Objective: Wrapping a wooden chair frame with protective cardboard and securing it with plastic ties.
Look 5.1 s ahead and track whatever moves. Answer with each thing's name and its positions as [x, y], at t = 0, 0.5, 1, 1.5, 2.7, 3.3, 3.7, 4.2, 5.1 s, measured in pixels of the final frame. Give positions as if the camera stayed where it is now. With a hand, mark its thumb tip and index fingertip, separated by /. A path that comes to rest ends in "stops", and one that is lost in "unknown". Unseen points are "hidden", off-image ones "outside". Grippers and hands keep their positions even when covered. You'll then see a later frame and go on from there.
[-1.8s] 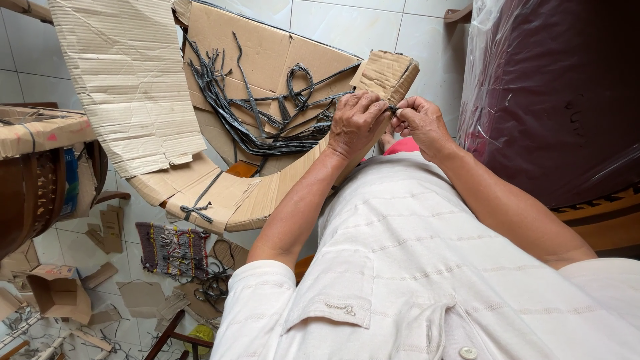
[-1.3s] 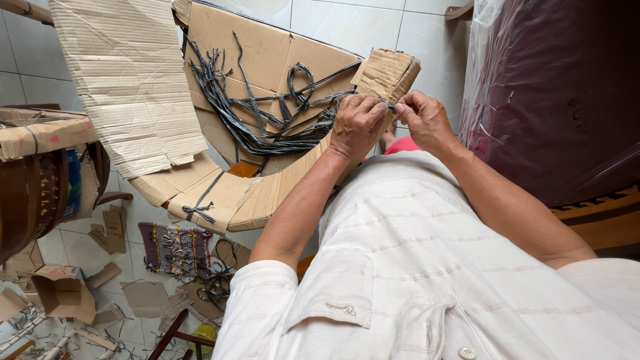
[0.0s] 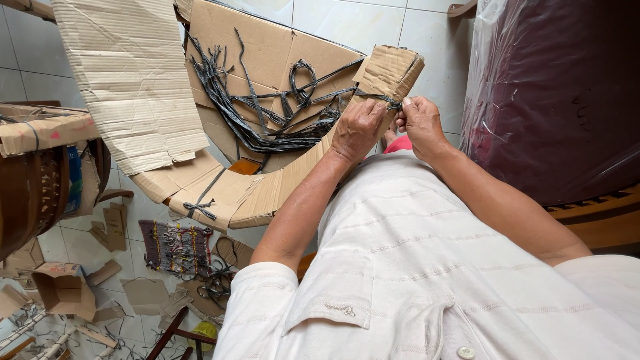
left hand: [384, 111]/[382, 115] [383, 113]/[387, 98] [377, 115]/[384, 101] [373, 116]/[382, 103] [396, 109]/[391, 109] [382, 98]/[379, 95] [366, 168]/[347, 135] [360, 177]/[339, 145] [296, 205]/[286, 201]
right hand: [406, 99]/[402, 107] [410, 97]/[405, 104] [410, 96]/[406, 104] [413, 97]/[409, 104] [411, 97]/[406, 105] [419, 98]/[415, 101] [413, 122]/[410, 120] [335, 174]/[328, 159] [321, 193]/[314, 181]

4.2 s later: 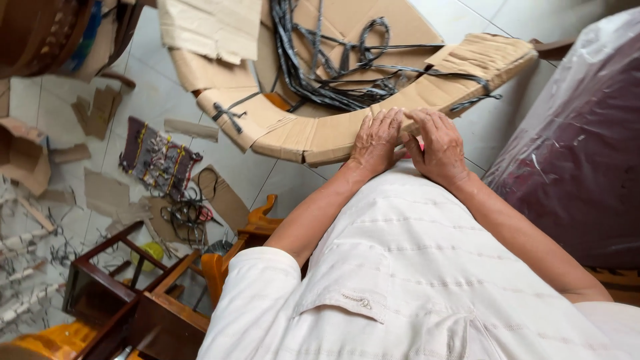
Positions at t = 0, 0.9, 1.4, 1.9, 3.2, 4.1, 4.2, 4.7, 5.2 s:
black plastic tie: hidden hidden hidden hidden hidden [335, 69] [328, 68] [309, 110] [256, 154]
left hand: [405, 153]/[402, 112] [325, 156]/[318, 148] [327, 167]/[319, 144] [328, 165]/[317, 144] [325, 169]/[319, 146] [322, 164]/[314, 143] [324, 167]/[315, 145] [326, 168]/[323, 141] [228, 129]/[252, 144]
right hand: [402, 133]/[404, 113] [363, 152]/[361, 137] [363, 155]/[357, 138] [362, 163]/[351, 138] [335, 115]/[346, 120] [341, 81]/[344, 80] [331, 72]/[328, 72] [293, 88]/[292, 79] [274, 162]/[271, 154]

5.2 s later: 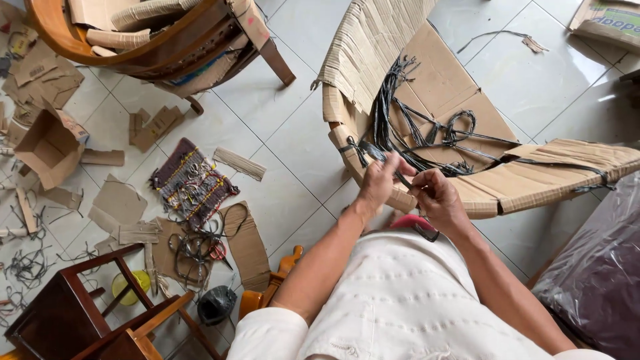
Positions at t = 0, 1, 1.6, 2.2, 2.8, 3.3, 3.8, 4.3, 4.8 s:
black plastic tie: [405, 180] [443, 165] [456, 160] [271, 131] [335, 47] [330, 44] [332, 42] [332, 36] [336, 37]
corrugated cardboard sheet: [368, 45] [368, 45] [368, 45] [368, 45] [358, 20] [370, 0] outside outside outside
left hand: [395, 151]/[413, 169] [322, 125]/[333, 134] [301, 113]/[320, 115] [239, 94]/[264, 97] [276, 60]/[281, 61] [321, 4]/[325, 4] outside [277, 10]/[281, 22] [305, 13]/[309, 18]
right hand: [414, 192]/[415, 183] [545, 172]/[543, 174] [566, 179]/[569, 173] [271, 142]/[276, 144] [318, 53]/[345, 42] [315, 60]/[338, 60] [315, 50]/[343, 52] [309, 45]/[331, 58] [311, 40]/[344, 50]

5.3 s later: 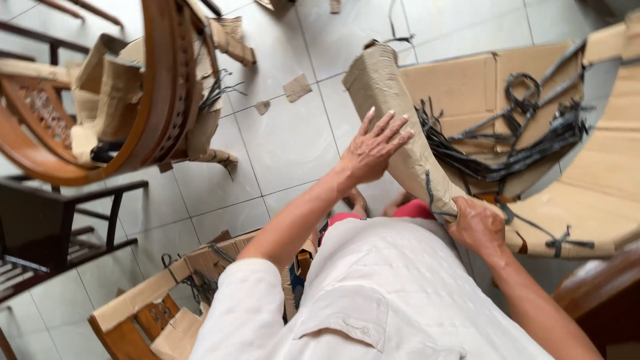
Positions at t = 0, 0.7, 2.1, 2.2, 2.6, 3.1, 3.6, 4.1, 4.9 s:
black plastic tie: [435, 205] [429, 204] [451, 219] [450, 223] [468, 238] [453, 239] [433, 229] [504, 215] [484, 153]
corrugated cardboard sheet: [398, 130] [410, 141] [431, 144] [431, 144] [431, 144] [423, 142] [405, 144] [492, 134] [492, 134]
left hand: [384, 159]/[410, 135] [388, 109]/[387, 105] [501, 141]/[489, 153] [505, 140]/[491, 155] [503, 105]/[492, 130] [473, 189]/[473, 187] [443, 200]/[446, 198] [537, 212]/[522, 219] [486, 41]/[459, 22]
right hand: [457, 220]/[457, 201] [459, 223]/[457, 206] [456, 307]/[447, 294] [451, 314]/[443, 301] [499, 352]/[478, 334] [499, 253]/[477, 247] [490, 238]/[471, 235] [488, 226]/[469, 230] [502, 254]/[484, 256]

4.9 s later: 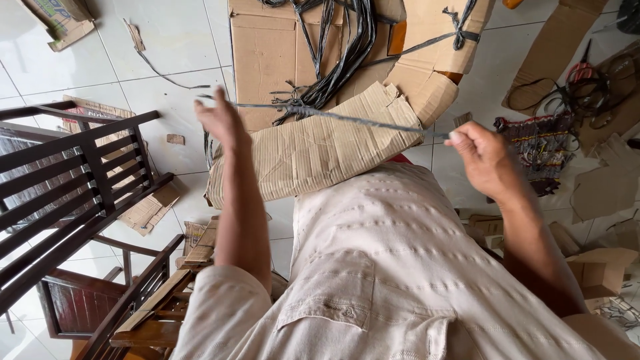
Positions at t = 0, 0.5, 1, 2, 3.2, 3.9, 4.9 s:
black plastic tie: [335, 116] [347, 141] [289, 132] [320, 150] [384, 163] hidden [375, 133]
corrugated cardboard sheet: [315, 148] [315, 148] [315, 148] [322, 152] [343, 157] [319, 165] [323, 183]
left hand: [217, 89]/[197, 102] [392, 132]/[397, 135] [333, 99]/[335, 100] [357, 114]/[363, 116] [360, 109]/[347, 117] [354, 133]/[352, 131] [425, 161]/[427, 153]
right hand: [452, 137]/[449, 147] [432, 120]/[433, 129] [437, 128]/[439, 109] [446, 128]/[440, 121] [392, 174]/[386, 175] [387, 150]/[376, 159] [394, 155]/[393, 157]

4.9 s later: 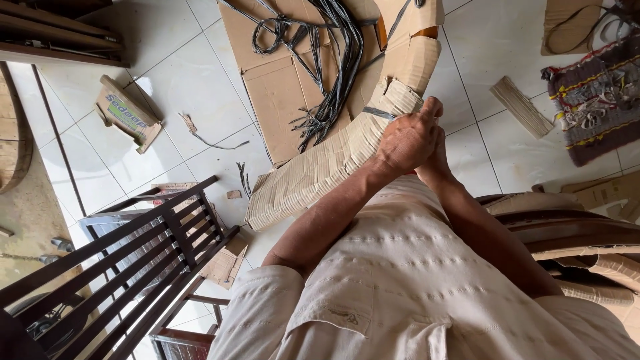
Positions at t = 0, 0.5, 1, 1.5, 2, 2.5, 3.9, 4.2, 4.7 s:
black plastic tie: [380, 113] [411, 109] [395, 118] [375, 113] [370, 114] [390, 124] [387, 132] [381, 129] [398, 137]
corrugated cardboard sheet: [330, 165] [327, 166] [324, 167] [324, 167] [314, 172] stops
left hand: [435, 119]/[436, 110] [404, 120]/[403, 114] [380, 110]/[378, 110] [395, 130]/[396, 127] [395, 129]/[390, 135] [388, 120]/[388, 124] [390, 144]/[385, 141] [371, 134]/[366, 140] [388, 131]/[390, 132]
right hand: [411, 130]/[411, 132] [411, 110]/[401, 119] [430, 121]/[421, 120] [396, 137]/[389, 125] [400, 109]/[392, 101] [404, 134]/[401, 125] [389, 137]/[384, 137] [403, 135]/[401, 141] [423, 142]/[425, 154]

